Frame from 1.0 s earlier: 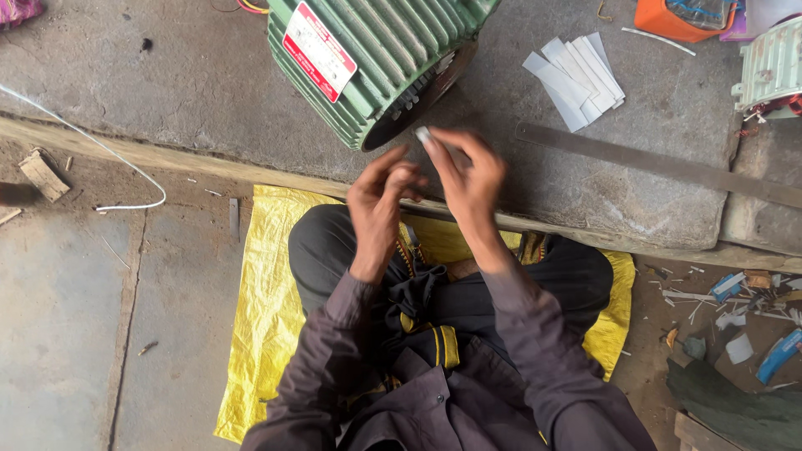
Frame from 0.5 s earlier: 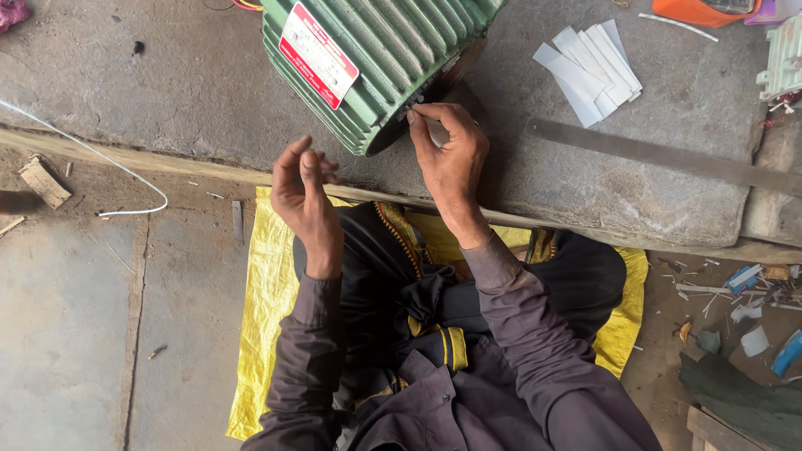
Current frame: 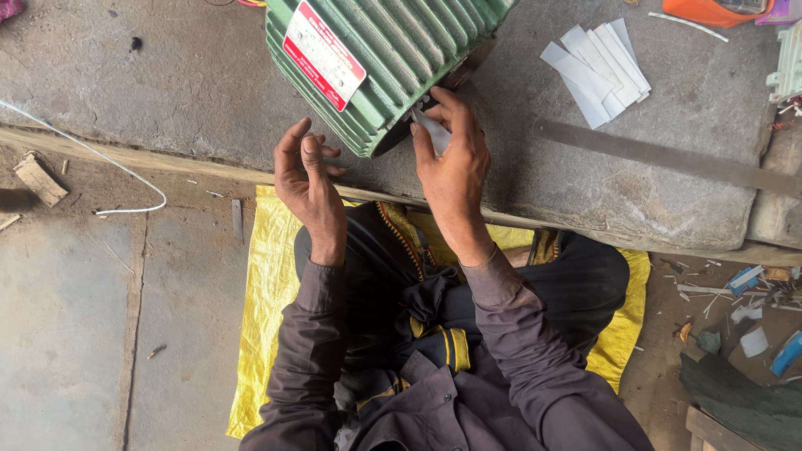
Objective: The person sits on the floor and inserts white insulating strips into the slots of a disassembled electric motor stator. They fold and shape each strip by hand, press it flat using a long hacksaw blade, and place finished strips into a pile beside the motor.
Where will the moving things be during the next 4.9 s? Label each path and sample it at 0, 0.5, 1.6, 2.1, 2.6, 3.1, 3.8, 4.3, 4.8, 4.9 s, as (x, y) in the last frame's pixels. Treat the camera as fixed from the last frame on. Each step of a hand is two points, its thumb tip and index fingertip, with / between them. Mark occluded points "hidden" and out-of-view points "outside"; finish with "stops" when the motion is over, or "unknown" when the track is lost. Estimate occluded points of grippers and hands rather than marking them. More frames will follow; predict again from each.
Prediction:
folded white insulating strip: (430, 127) (431, 131) (420, 122) (412, 120) (413, 122) (412, 122) hidden hidden hidden hidden
left hand: (312, 143)/(306, 123) (312, 142)/(311, 122) (294, 135)/(301, 116) (270, 35)/(271, 45) (301, 56)/(295, 54) (312, 60)/(306, 54) (310, 63)/(308, 53) (304, 50)/(304, 40) (198, 65)/(238, 57) (225, 163)/(265, 159)
right hand: (416, 128)/(435, 94) (424, 139)/(437, 123) (414, 137)/(432, 112) (414, 127)/(418, 119) (412, 125)/(423, 124) (412, 129)/(418, 125) (412, 154)/(412, 129) (411, 162)/(408, 129) (566, 130)/(576, 112) (576, 101)/(593, 76)

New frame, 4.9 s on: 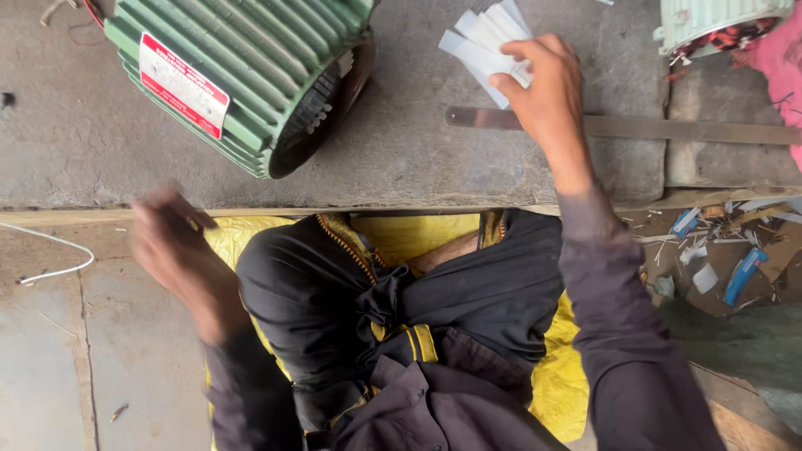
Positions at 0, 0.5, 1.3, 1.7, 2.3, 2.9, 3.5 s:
flat white insulating strip: (479, 56) (471, 43) (368, 112) (363, 108) (357, 109) (433, 243) (445, 263)
left hand: (138, 207)/(187, 194) (254, 274)/(284, 263) (292, 252)/(315, 245) (292, 255)/(316, 249) (293, 256)/(316, 249) (415, 222)/(418, 211) (425, 235)/(426, 221)
right hand: (494, 82)/(504, 56) (488, 58)/(497, 40) (403, 124)/(400, 118) (403, 125)/(403, 119) (390, 123)/(389, 117) (497, 244)/(490, 232) (441, 227)/(439, 214)

